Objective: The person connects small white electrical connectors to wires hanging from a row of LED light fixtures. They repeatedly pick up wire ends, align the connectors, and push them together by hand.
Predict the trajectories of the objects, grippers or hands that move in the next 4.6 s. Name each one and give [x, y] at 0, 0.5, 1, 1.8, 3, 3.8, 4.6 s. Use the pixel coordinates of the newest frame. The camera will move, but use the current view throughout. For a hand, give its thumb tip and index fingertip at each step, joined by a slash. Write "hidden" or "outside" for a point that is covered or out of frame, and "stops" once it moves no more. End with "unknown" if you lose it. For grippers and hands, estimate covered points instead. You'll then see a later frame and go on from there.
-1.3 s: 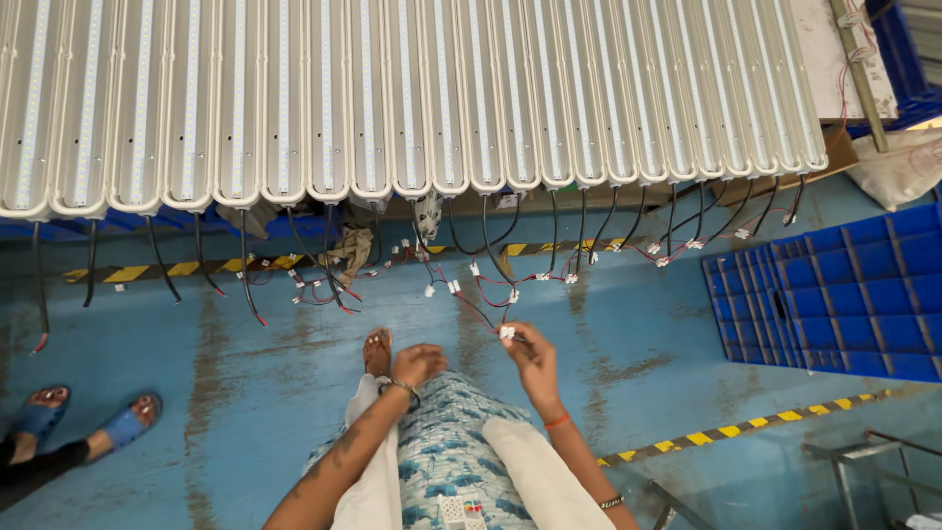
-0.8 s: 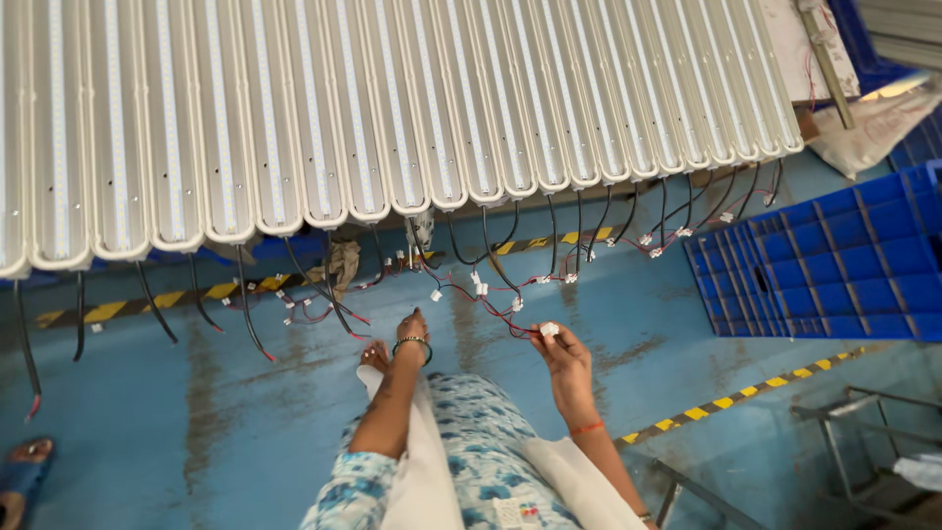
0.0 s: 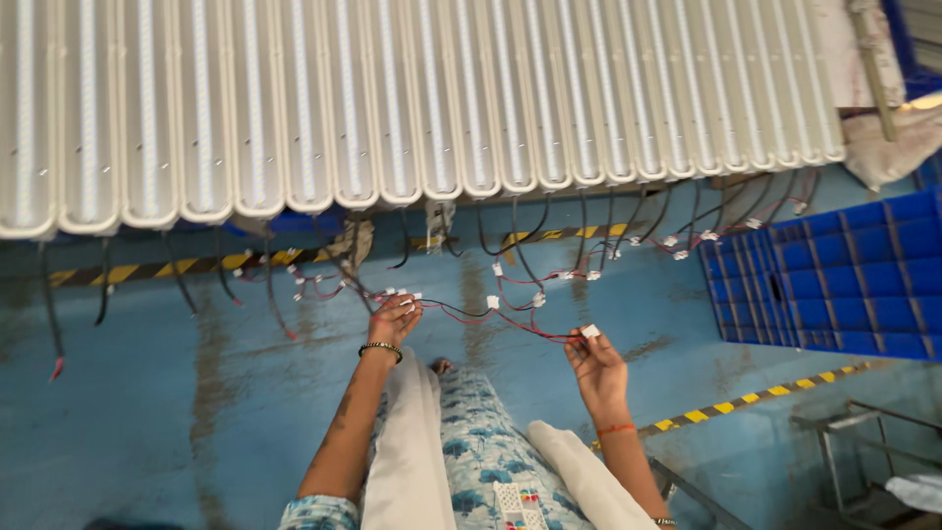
red and black wire harness with white connectors: [497, 311] [498, 314] [506, 314] [494, 325] [478, 319] [468, 287] [491, 312]
black light fixture cable: [449, 240] [449, 240] [449, 240] [449, 240] [476, 265] [449, 250] [449, 250]
left hand: [408, 304]/[410, 296] [397, 295]/[404, 309] [405, 293]/[412, 318] [465, 277]/[459, 259] [466, 307]/[464, 307] [400, 322]/[411, 310] [450, 316]/[452, 311]
right hand: [593, 338]/[585, 329] [608, 303]/[595, 295] [611, 301]/[601, 295] [521, 329]/[507, 320] [476, 360]/[478, 349] [434, 292]/[434, 288] [484, 335]/[494, 334]

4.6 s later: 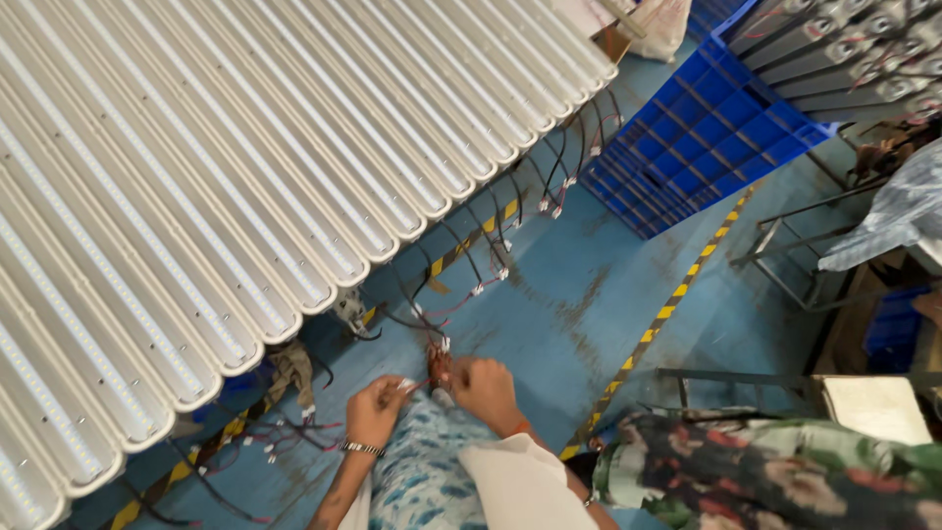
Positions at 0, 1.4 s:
red and black wire harness with white connectors: [439, 358] [440, 385]
black light fixture cable: [358, 331] [368, 349]

